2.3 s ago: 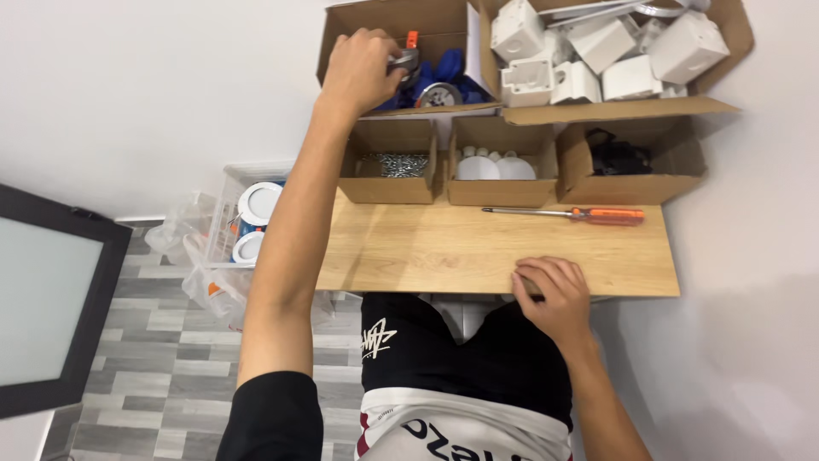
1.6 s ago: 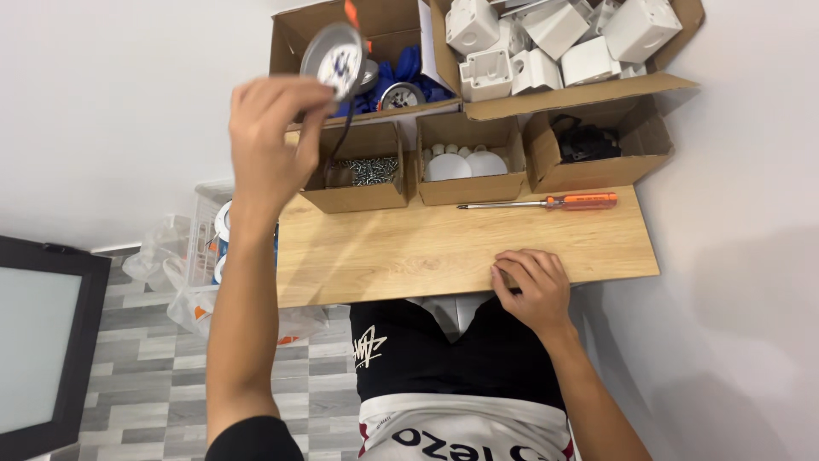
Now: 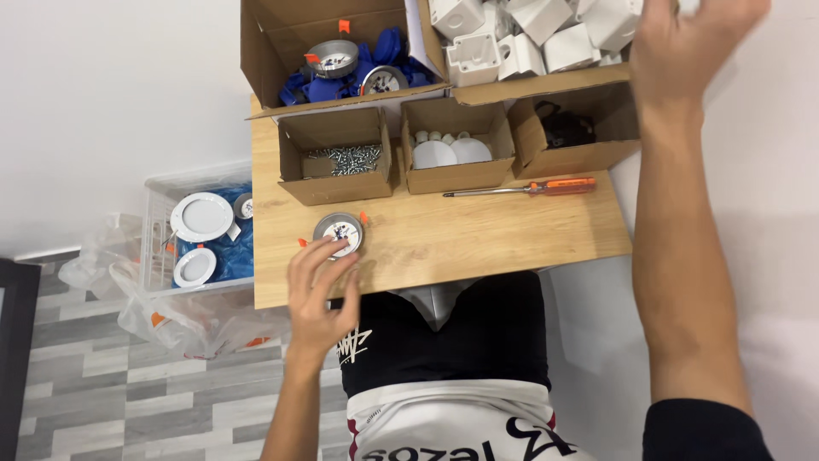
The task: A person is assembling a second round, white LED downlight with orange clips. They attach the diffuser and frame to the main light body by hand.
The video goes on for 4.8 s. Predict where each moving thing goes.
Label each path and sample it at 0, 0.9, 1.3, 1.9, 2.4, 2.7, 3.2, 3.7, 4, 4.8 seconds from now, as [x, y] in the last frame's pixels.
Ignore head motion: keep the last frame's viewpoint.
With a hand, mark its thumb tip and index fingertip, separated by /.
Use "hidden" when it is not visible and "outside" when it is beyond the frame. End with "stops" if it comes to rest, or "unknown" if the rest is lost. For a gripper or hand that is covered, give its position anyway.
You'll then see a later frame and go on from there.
white diffuser disc: [434, 158] [434, 158] [432, 158] [437, 147] [460, 133] [474, 188] [448, 249] [435, 240] stops
left hand: [356, 276]/[356, 264] [457, 287]/[420, 224] [458, 289]/[418, 230] [460, 290]/[419, 231] [461, 289]/[420, 231] [460, 291]/[419, 230] [461, 280]/[443, 248] [446, 271]/[429, 241] [446, 276]/[429, 240] [445, 273]/[434, 255]

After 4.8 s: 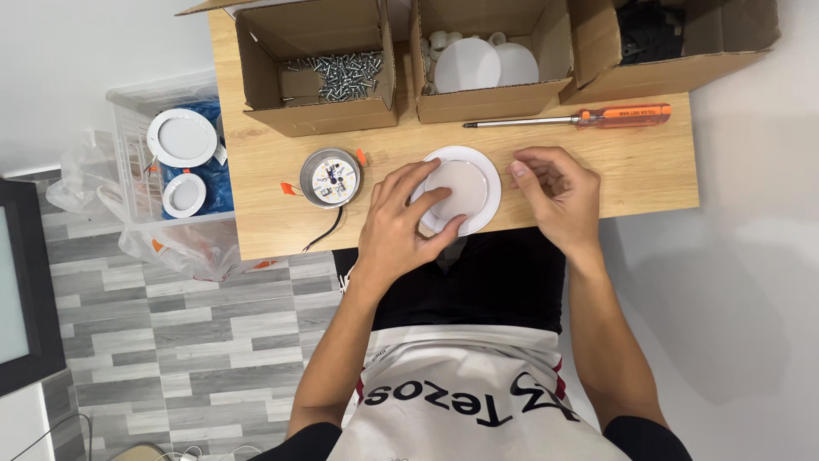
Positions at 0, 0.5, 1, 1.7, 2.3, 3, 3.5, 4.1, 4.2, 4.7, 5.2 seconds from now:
grey LED light body with orange clips: [330, 177] [330, 177] [330, 177] [330, 177] [330, 177] [339, 179] [423, 207] [459, 176] [458, 179] [459, 186] [459, 186]
left hand: [463, 223]/[451, 201] [465, 220]/[453, 199] [467, 223]/[454, 193] [465, 223]/[455, 197] [358, 225]/[357, 211] [334, 209]/[333, 207] [392, 228]/[396, 215] [435, 180]/[440, 161] [438, 181]/[437, 153] [447, 191]/[446, 163] [443, 192]/[444, 167]
right hand: [519, 170]/[517, 162] [511, 174]/[514, 165] [505, 182]/[506, 171] [499, 185]/[501, 172] [505, 179]/[510, 169] [506, 176]/[510, 165] [492, 221]/[499, 144] [490, 185]/[497, 138] [487, 186]/[491, 144] [485, 193]/[480, 162] [484, 194]/[477, 164]

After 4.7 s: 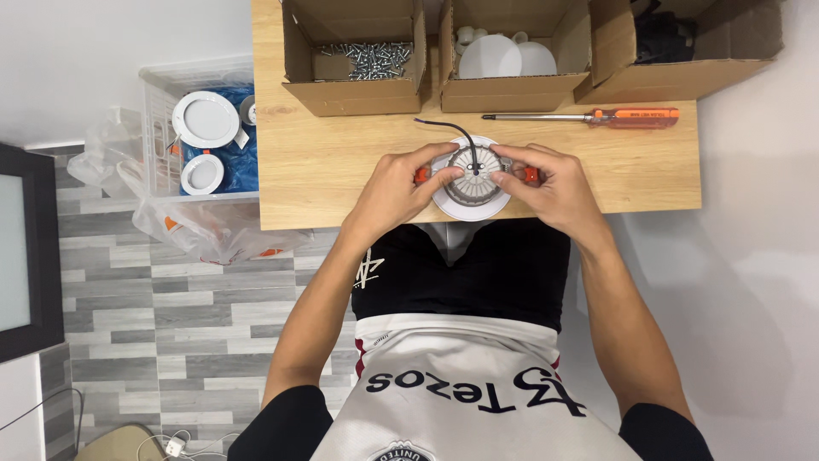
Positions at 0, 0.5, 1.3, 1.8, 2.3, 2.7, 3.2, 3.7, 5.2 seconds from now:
grey LED light body with orange clips: [473, 175] [473, 177] [473, 177] [473, 178] [474, 177] [477, 175] [496, 219] [488, 232] [481, 287]
white ring frame: [471, 179] [470, 179] [471, 178] [471, 179] [472, 178] [487, 175] [524, 218] [517, 229] [502, 296]
left hand: [462, 179]/[462, 154] [458, 181]/[460, 158] [459, 179]/[460, 158] [463, 190]/[451, 168] [466, 222]/[476, 162] [474, 225]/[490, 156] [504, 269]/[515, 190] [497, 278]/[510, 202] [496, 332]/[484, 256]
right hand: [497, 185]/[495, 155] [496, 186]/[491, 157] [496, 186]/[490, 156] [495, 187]/[489, 158] [494, 186]/[492, 158] [498, 196]/[523, 146] [495, 293]/[533, 163] [493, 302]/[522, 178] [513, 352]/[499, 216]

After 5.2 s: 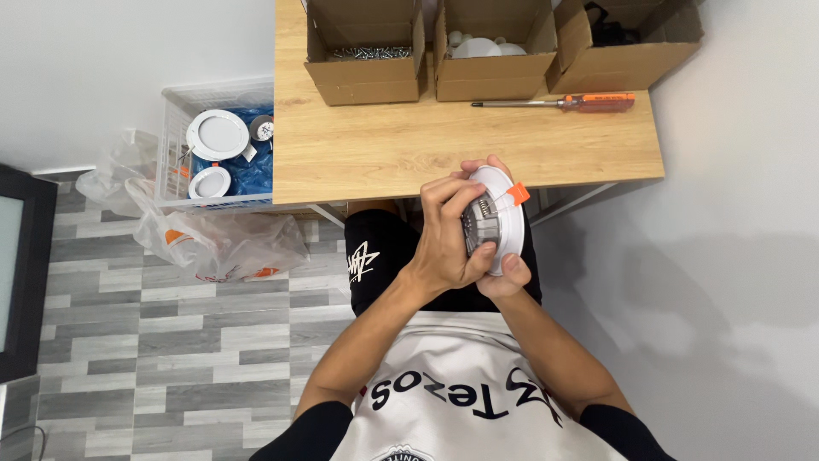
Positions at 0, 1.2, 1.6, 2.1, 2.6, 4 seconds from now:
grey LED light body with orange clips: [481, 223] [496, 213] [499, 205] [506, 198] [495, 160] [457, 158]
white ring frame: [500, 219] [513, 210] [516, 198] [518, 191] [510, 152] [457, 159]
left hand: [497, 255]/[483, 190] [510, 253]/[512, 186] [522, 222]/[510, 178] [524, 221]/[523, 177] [492, 204]/[466, 147] [428, 166]/[432, 145]
right hand: [513, 268]/[493, 162] [533, 232]/[504, 157] [543, 221]/[500, 147] [545, 199]/[503, 148] [510, 203]/[510, 120] [515, 156]/[495, 148]

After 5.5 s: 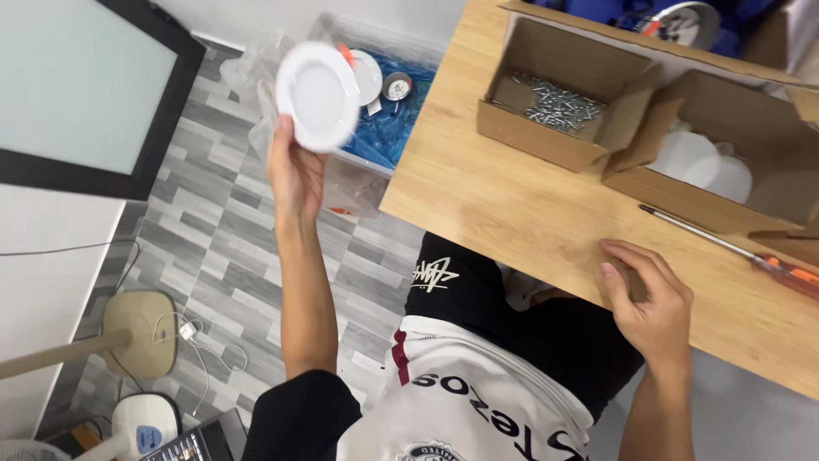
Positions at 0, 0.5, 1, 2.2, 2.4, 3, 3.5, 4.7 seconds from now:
grey LED light body with orange clips: [319, 99] [330, 111] [330, 120] [347, 130] [347, 130] [336, 121] [331, 115] [362, 128]
white ring frame: [317, 97] [330, 110] [330, 119] [347, 130] [347, 130] [336, 121] [331, 114] [362, 127]
white diffuser disc: [317, 96] [330, 110] [330, 119] [347, 130] [347, 130] [336, 121] [331, 114] [362, 126]
left hand: [291, 124]/[299, 106] [339, 113]/[339, 111] [345, 123]/[343, 125] [369, 121]/[378, 135] [365, 126]/[374, 138] [341, 118]/[354, 127] [339, 117]/[337, 123] outside

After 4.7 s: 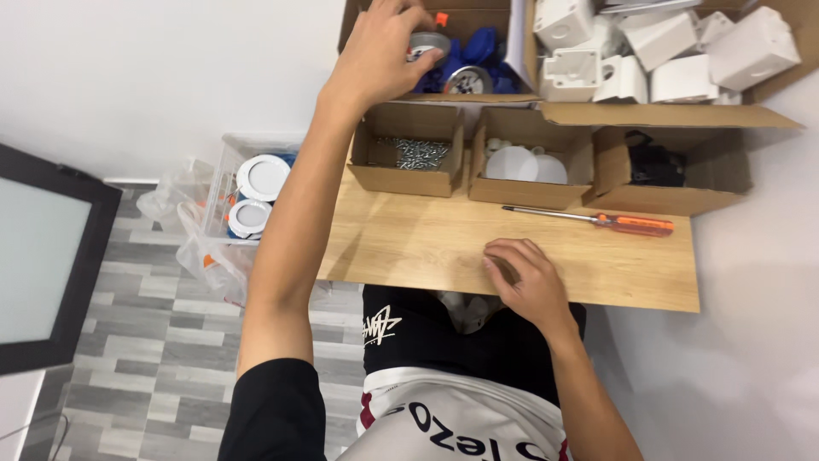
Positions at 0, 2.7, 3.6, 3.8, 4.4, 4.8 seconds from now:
grey LED light body with orange clips: [426, 49] [401, 221] stops
left hand: [441, 57]/[432, 38] [400, 254]/[391, 248] [498, 310]/[474, 241] [498, 307]/[474, 240] [499, 305]/[475, 248] [500, 305]/[475, 248]

